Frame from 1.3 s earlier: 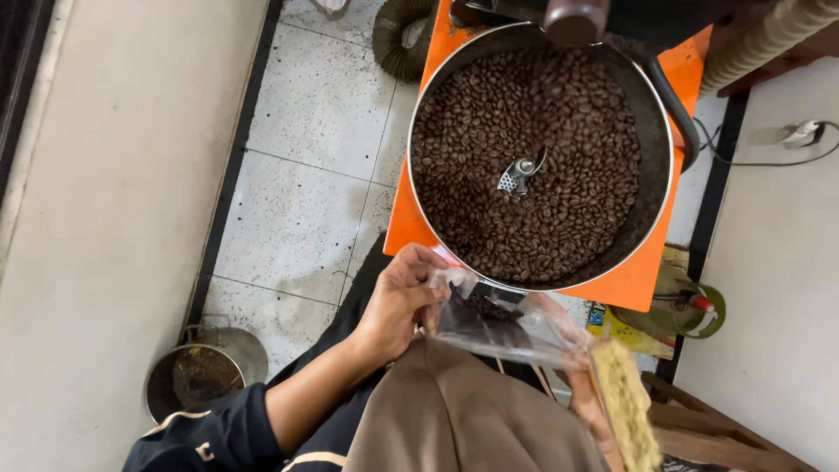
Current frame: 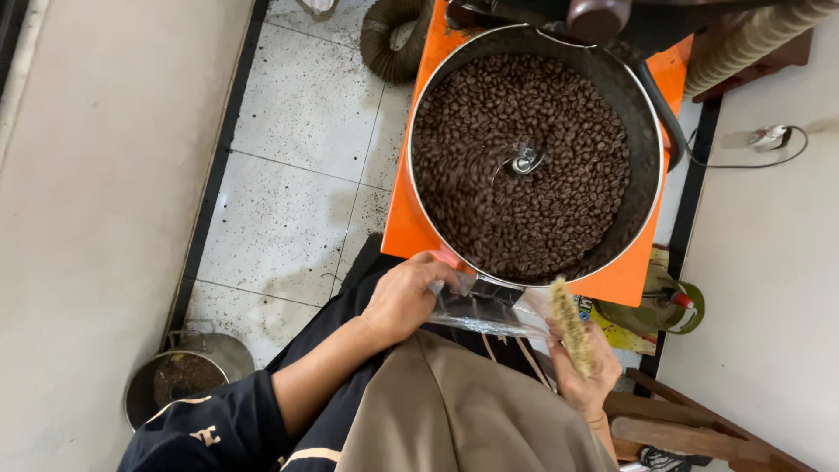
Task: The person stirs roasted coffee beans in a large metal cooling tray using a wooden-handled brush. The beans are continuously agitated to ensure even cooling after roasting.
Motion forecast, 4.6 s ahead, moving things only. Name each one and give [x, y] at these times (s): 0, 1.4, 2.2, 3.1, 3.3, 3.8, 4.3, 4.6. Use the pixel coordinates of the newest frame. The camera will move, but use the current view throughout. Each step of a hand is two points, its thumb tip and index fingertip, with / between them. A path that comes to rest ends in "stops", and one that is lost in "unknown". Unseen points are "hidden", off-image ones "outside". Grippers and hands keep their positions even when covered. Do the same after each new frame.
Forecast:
wooden-handled brush: [573, 333] [584, 307] [682, 255] [547, 244] [526, 251] [532, 141] [475, 181] [505, 234]
clear plastic bag: [490, 312] [495, 316] [510, 318] [505, 319] [504, 320] [508, 321] [502, 322] [502, 317]
left hand: [421, 294]/[455, 284] [421, 295]/[464, 268] [426, 301]/[466, 270] [433, 299]/[467, 273] [433, 303]/[467, 280] stops
right hand: [548, 338]/[553, 337] [553, 318]/[561, 306] [643, 302]/[650, 285] [608, 287]/[594, 273] [612, 294]/[581, 265] [603, 182]/[576, 157] [522, 217]/[506, 180] [591, 278]/[541, 232]

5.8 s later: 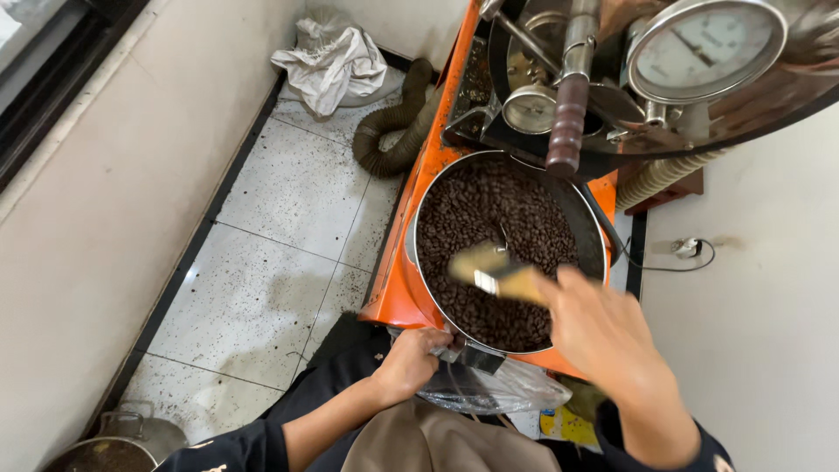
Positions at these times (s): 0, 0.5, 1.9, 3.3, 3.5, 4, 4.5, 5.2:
wooden-handled brush: [497, 277] [465, 279] [535, 310] [486, 296] [516, 315] [494, 294] [504, 215] [532, 311]
right hand: [564, 306]/[530, 278] [519, 313]/[470, 286] [608, 345]/[571, 315] [561, 310]/[516, 294] [581, 320]/[552, 320] [566, 302]/[518, 294] [564, 246]/[527, 218] [610, 337]/[575, 309]

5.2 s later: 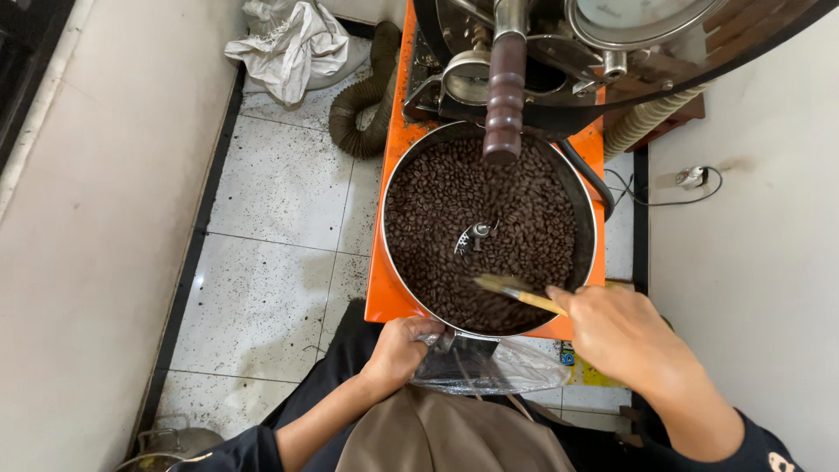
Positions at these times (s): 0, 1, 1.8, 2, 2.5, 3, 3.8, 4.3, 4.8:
wooden-handled brush: [516, 291] [451, 196] [502, 293] [479, 255] [500, 299] [455, 193] [534, 258] [482, 265] [444, 271]
right hand: [599, 308]/[562, 282] [503, 221]/[473, 196] [581, 308]/[549, 295] [550, 291]/[515, 256] [584, 311]/[527, 286] [513, 210]/[480, 189] [607, 299]/[567, 270] [552, 298]/[516, 265] [525, 280]/[468, 261]

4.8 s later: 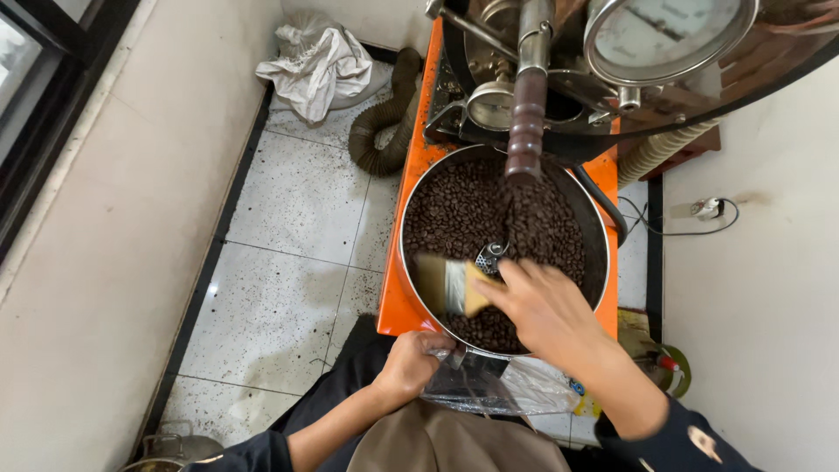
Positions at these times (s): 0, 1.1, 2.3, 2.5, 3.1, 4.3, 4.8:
wooden-handled brush: [458, 287] [541, 297] [482, 203] [542, 210] [524, 310] [451, 242] [550, 226]
left hand: [430, 366]/[457, 351] [426, 364]/[455, 348] [430, 364]/[459, 349] [432, 365]/[459, 352] [428, 363]/[454, 346] [447, 360]/[460, 353] [439, 361]/[460, 350]
right hand: [536, 300]/[481, 279] [613, 341]/[579, 307] [541, 236]/[503, 210] [595, 248]/[563, 213] [609, 345]/[572, 311] [522, 254]/[474, 230] [591, 266]/[575, 231]

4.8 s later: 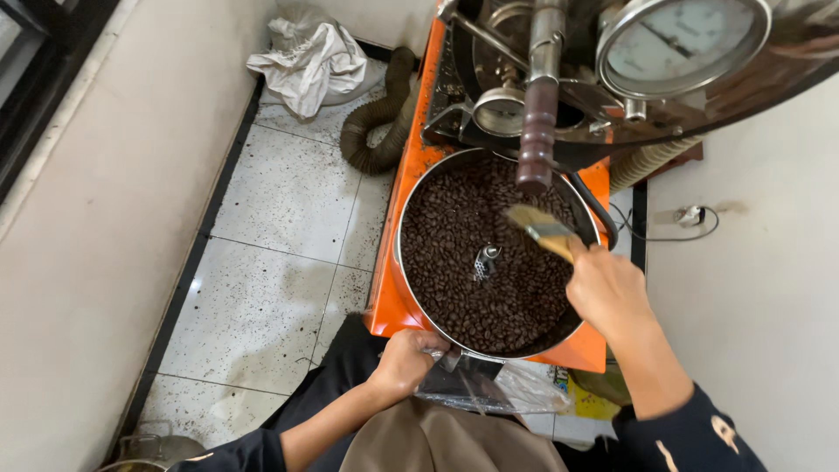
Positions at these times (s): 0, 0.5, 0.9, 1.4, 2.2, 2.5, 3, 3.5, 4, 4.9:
wooden-handled brush: [547, 232] [528, 304] [503, 325] [481, 294] [545, 252] [518, 308] [472, 300] [474, 214] [553, 268] [501, 312]
right hand: [586, 273]/[570, 238] [601, 344]/[568, 312] [591, 352]/[553, 328] [545, 319]/[515, 296] [587, 282]/[572, 268] [585, 330]/[558, 322] [530, 326]/[512, 310] [526, 244]/[496, 217] [595, 298]/[586, 291] [568, 337]/[539, 324]

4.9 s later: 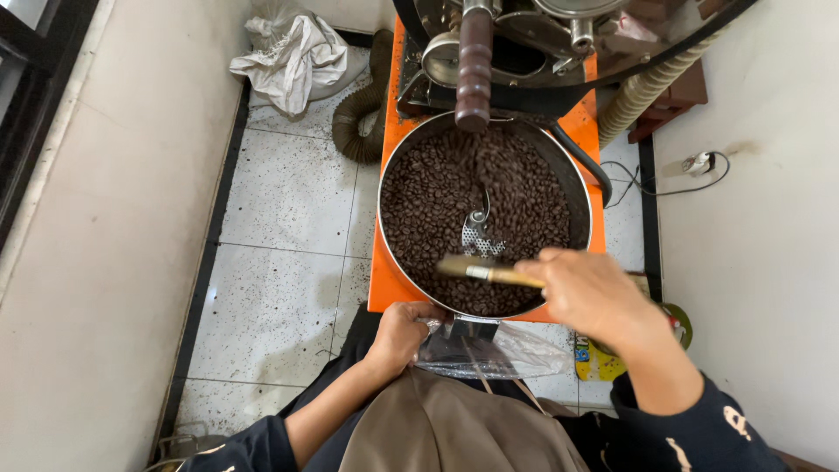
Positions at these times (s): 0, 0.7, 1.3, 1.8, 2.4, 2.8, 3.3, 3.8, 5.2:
wooden-handled brush: [484, 271] [488, 284] [477, 167] [525, 261] [488, 285] [489, 275] [503, 285] [460, 176] [489, 271]
right hand: [551, 288]/[523, 279] [558, 287]/[497, 281] [532, 195]/[495, 169] [593, 285]/[559, 268] [554, 289]/[532, 287] [555, 281]/[528, 274] [566, 284]/[513, 282] [516, 200]/[480, 178] [544, 279]/[526, 272]

